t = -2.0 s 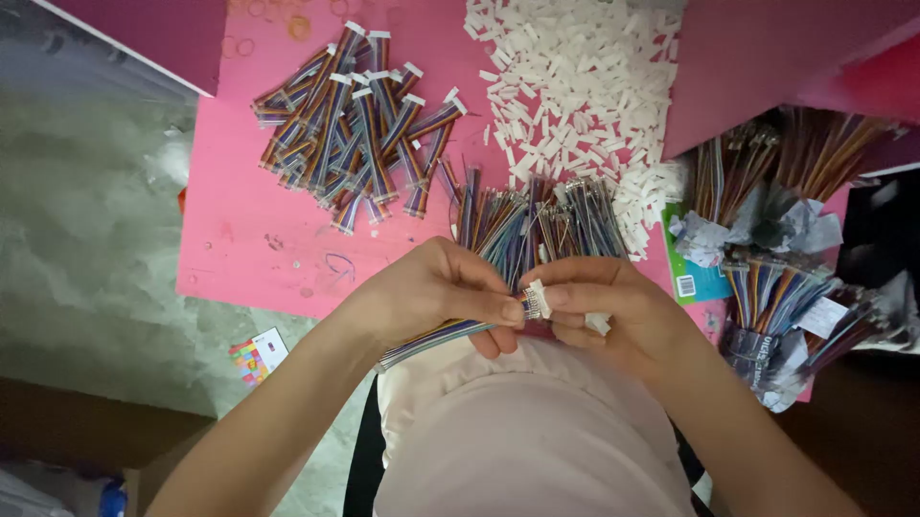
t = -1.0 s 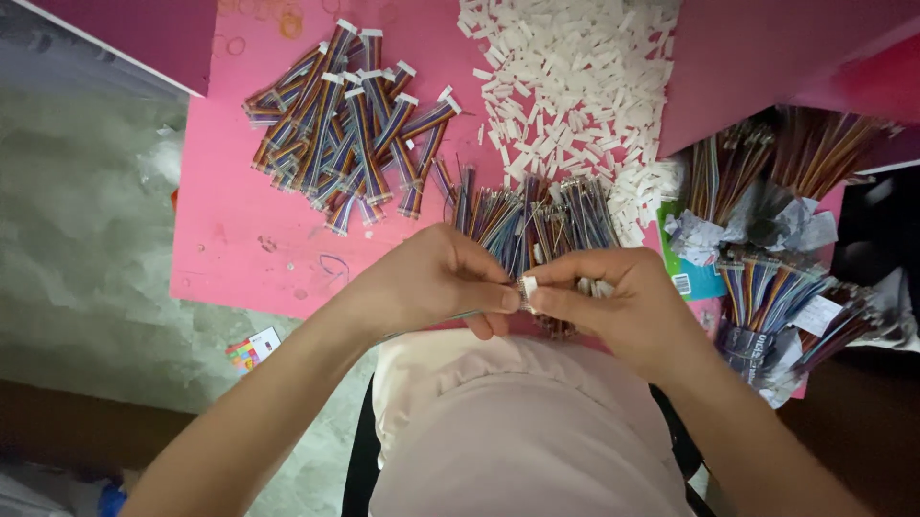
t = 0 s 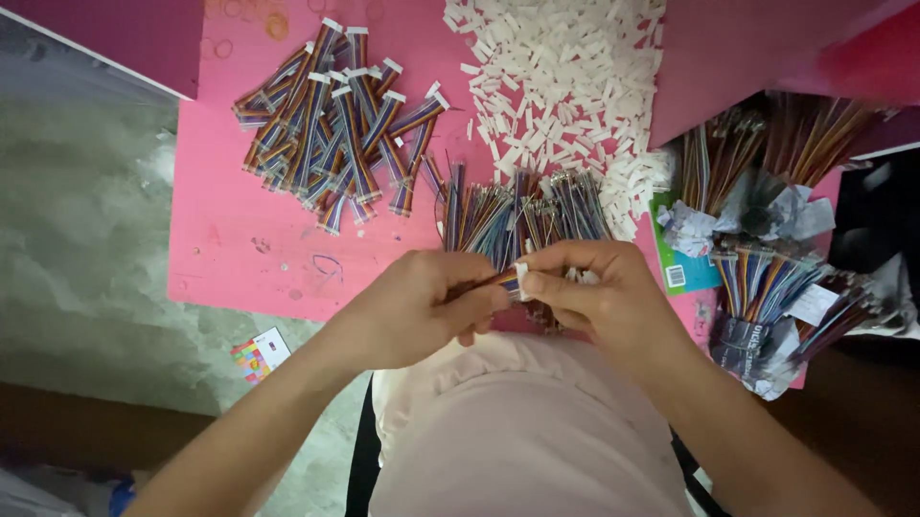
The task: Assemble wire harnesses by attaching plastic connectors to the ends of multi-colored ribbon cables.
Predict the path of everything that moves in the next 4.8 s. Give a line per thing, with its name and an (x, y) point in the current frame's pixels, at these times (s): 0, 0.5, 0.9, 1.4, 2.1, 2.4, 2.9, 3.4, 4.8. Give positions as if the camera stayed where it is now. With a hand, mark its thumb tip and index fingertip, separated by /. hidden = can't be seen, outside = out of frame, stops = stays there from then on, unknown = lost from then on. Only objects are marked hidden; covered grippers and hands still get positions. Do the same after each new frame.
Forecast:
multi-colored ribbon cable: (460, 292) (465, 287) (462, 296) (406, 232) (352, 127) stops
white plastic connector: (522, 280) (529, 275) (522, 287) (463, 219) (363, 72) stops
multi-colored ribbon cable: hidden hidden hidden hidden hidden (494, 220) (466, 216) (469, 242) (472, 307)
left hand: (500, 296)/(488, 316) (498, 288)/(492, 314) (501, 295)/(495, 321) (433, 232)/(453, 228) (444, 266)/(447, 274) (476, 258)/(495, 260) (453, 188)/(473, 187) (445, 159)/(465, 158) (513, 247)/(528, 253)
right hand: (530, 282)/(519, 276) (538, 276)/(524, 271) (528, 287)/(518, 280) (549, 242)/(535, 235) (499, 273)/(488, 292) (496, 271)/(496, 286) (503, 301)/(509, 313) (508, 334)/(500, 340) (546, 219)/(519, 238)

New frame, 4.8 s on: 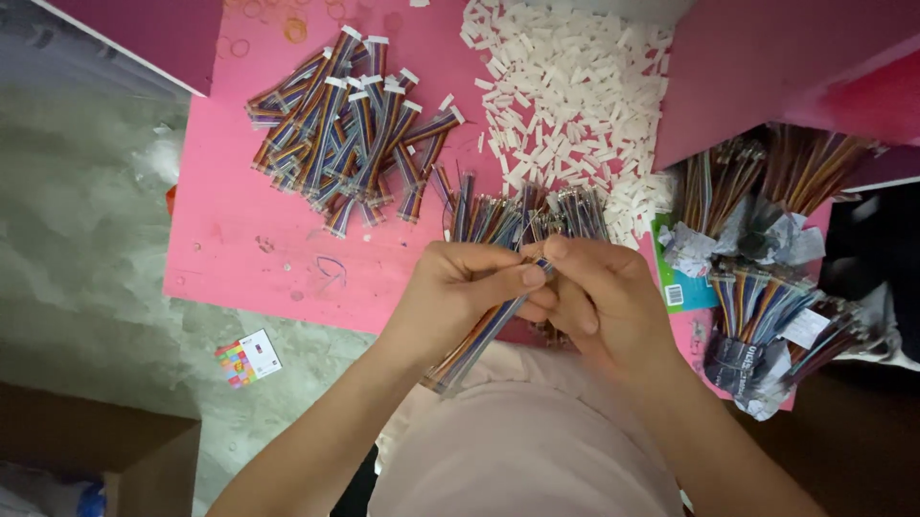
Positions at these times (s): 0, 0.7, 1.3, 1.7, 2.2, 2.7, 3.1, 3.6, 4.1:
multi-colored ribbon cable: (486, 326) (481, 305) (472, 337) (466, 333) (458, 339) (456, 332) stops
white plastic connector: hidden hidden (526, 283) (537, 294) (546, 309) (547, 304) stops
handful of white plastic connectors: hidden (571, 281) (567, 313) (585, 323) hidden hidden hidden hidden hidden
left hand: (531, 270)/(544, 277) (518, 257)/(531, 264) (520, 304)/(535, 305) (520, 298)/(533, 305) (521, 319)/(524, 331) (523, 319)/(522, 328) stops
right hand: (563, 244)/(535, 261) (576, 252)/(547, 234) (549, 272)/(538, 280) (545, 297)/(528, 296) (565, 308)/(540, 296) (564, 301)/(542, 288) stops

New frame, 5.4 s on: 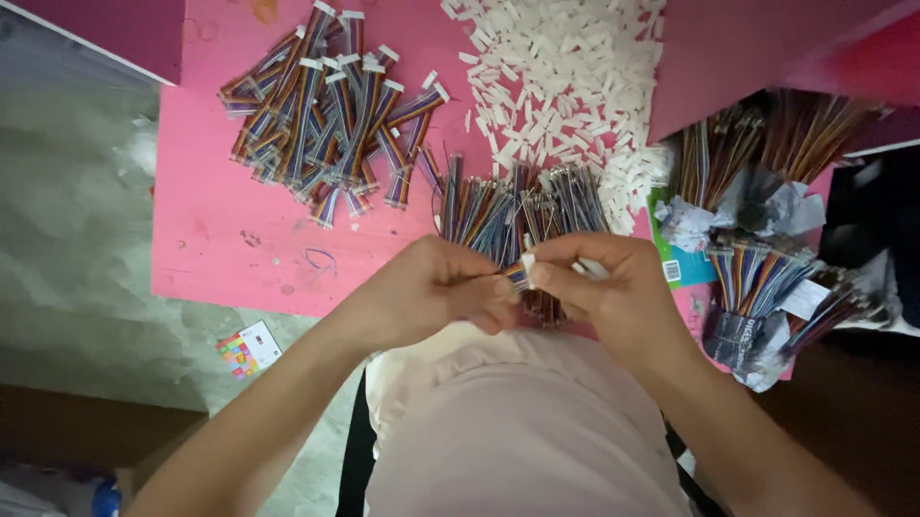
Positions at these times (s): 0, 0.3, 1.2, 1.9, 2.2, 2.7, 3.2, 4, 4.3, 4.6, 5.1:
multi-colored ribbon cable: (460, 287) (454, 297) (459, 280) (366, 126) stops
white plastic connector: (529, 269) (520, 284) (515, 260) (366, 64) stops
multi-colored ribbon cable: hidden hidden hidden hidden (526, 232) (471, 204) (473, 231) (495, 312) (474, 294) (466, 321) (476, 336)
white plastic connector: hidden hidden hidden hidden hidden hidden hidden hidden hidden (532, 256) (532, 288)
handful of white plastic connectors: hidden (580, 280) (573, 259) hidden hidden hidden hidden hidden (573, 257) (580, 298) hidden
left hand: (508, 287)/(513, 306) (504, 297)/(497, 320) (500, 286)/(483, 293) (465, 294)/(437, 289) (496, 298)/(478, 271) (485, 243)/(509, 247) (450, 157)/(474, 163) (531, 258)/(540, 273) (512, 245)/(524, 253) (514, 281)/(525, 287) (529, 312)/(537, 324)
right hand: (539, 272)/(531, 264) (531, 288)/(524, 274) (528, 259)/(520, 251) (538, 254)/(522, 271) (500, 275)/(510, 298) (501, 298)/(515, 320) (498, 329)/(497, 345) (550, 224)/(528, 231) (575, 241)/(539, 208) (554, 265)/(531, 251) (553, 288)/(521, 270)

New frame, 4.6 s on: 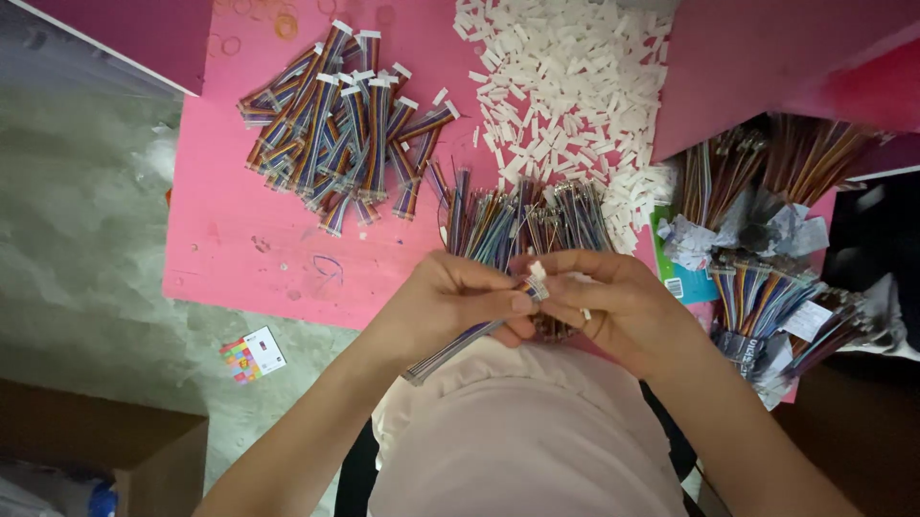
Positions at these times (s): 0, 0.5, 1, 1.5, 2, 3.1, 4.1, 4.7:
multi-colored ribbon cable: (471, 335) (482, 350) (457, 344) (451, 339) (450, 340) (481, 299) (364, 139) (364, 129)
white plastic connector: (538, 270) (538, 303) (546, 308) (542, 306) (540, 306) (535, 289) (393, 91) (404, 89)
left hand: (519, 295)/(531, 301) (534, 327)/(542, 339) (522, 322)/(526, 335) (520, 315)/(521, 329) (524, 318)/(522, 331) (523, 300)/(509, 322) (418, 169)/(390, 120) (478, 279)/(473, 288)
right hand: (559, 280)/(537, 265) (558, 303)/(527, 284) (561, 303)/(537, 293) (561, 303)/(540, 287) (554, 303)/(539, 289) (544, 285)/(532, 284) (580, 216)/(560, 226) (501, 284)/(493, 301)

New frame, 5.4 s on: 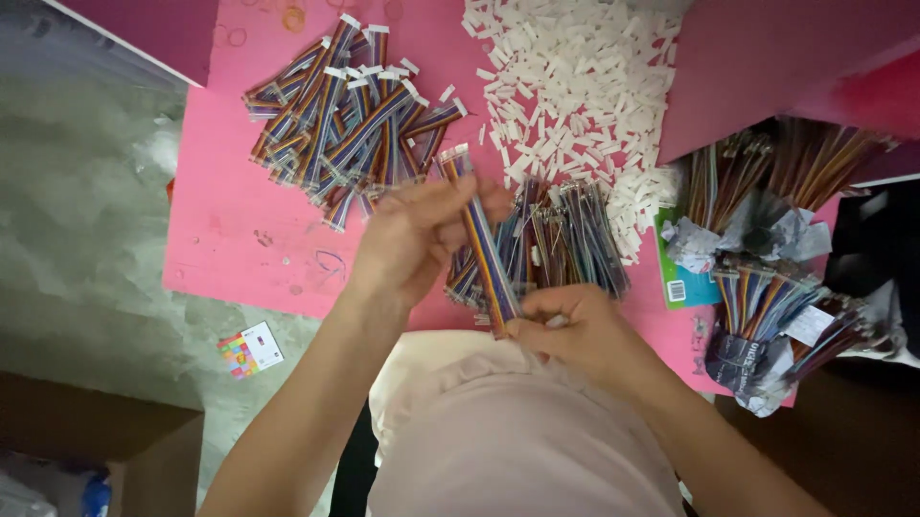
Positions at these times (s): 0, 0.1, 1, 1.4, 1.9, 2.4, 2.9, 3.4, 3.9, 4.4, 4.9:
multi-colored ribbon cable: (483, 244) (485, 257) (493, 322) (489, 320) (471, 313) (470, 341) (453, 335) (452, 329) (450, 328) (454, 331) (473, 303)
white plastic connector: hidden hidden hidden hidden (552, 250) (548, 306) (546, 302) (542, 296) (542, 294) (539, 286) (537, 296)
handful of white plastic connectors: hidden hidden hidden hidden (575, 294) hidden hidden hidden hidden (599, 285) (599, 289)
left hand: (461, 180)/(482, 187) (466, 178)/(486, 180) (537, 269)/(541, 280) (529, 267)/(543, 276) (507, 263)/(525, 266) (528, 313)/(540, 320) (521, 313)/(520, 324) (522, 308)/(518, 320) (523, 306)/(519, 319) (529, 302)/(524, 314) (511, 306)/(505, 327)
right hand: (512, 329)/(511, 340) (510, 344)/(505, 358) (583, 236)/(586, 298) (561, 244)/(538, 249) (557, 254)/(524, 242) (552, 294)/(530, 298) (561, 296)/(536, 286) (558, 293)/(536, 286) (557, 294)/(542, 280) (545, 287)/(539, 278) (538, 297)/(535, 290)

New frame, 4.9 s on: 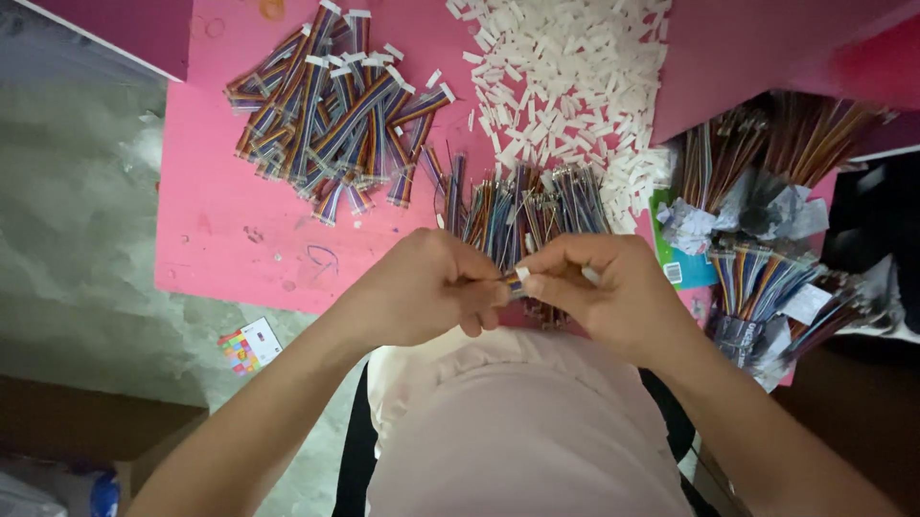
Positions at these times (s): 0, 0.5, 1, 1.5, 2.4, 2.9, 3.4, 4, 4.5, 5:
multi-colored ribbon cable: (460, 289) (473, 278) (348, 131) (323, 93) stops
white plastic connector: (523, 279) (532, 260) (418, 135) (328, 36) stops
multi-colored ribbon cable: hidden hidden hidden hidden (499, 201) (474, 270) (489, 309) (489, 301) (485, 296) (466, 306)
handful of white plastic connectors: (589, 274) hidden hidden hidden hidden hidden hidden hidden hidden (555, 264)
left hand: (501, 293)/(496, 315) (517, 279)/(504, 300) (392, 143)/(384, 97) (477, 275)/(465, 274) (520, 254)/(534, 255) (475, 195)/(488, 205) (532, 264)/(538, 274) (529, 256)/(535, 262) (522, 247)/(539, 257) (507, 258)/(519, 266)
right hand: (529, 284)/(526, 278) (542, 258)/(533, 253) (573, 220)/(559, 224) (549, 235)/(535, 238) (521, 288)/(519, 298) (537, 276)/(512, 290) (560, 219)/(563, 270) (560, 223)/(563, 270) (570, 227)/(559, 270) (556, 264)/(537, 231)

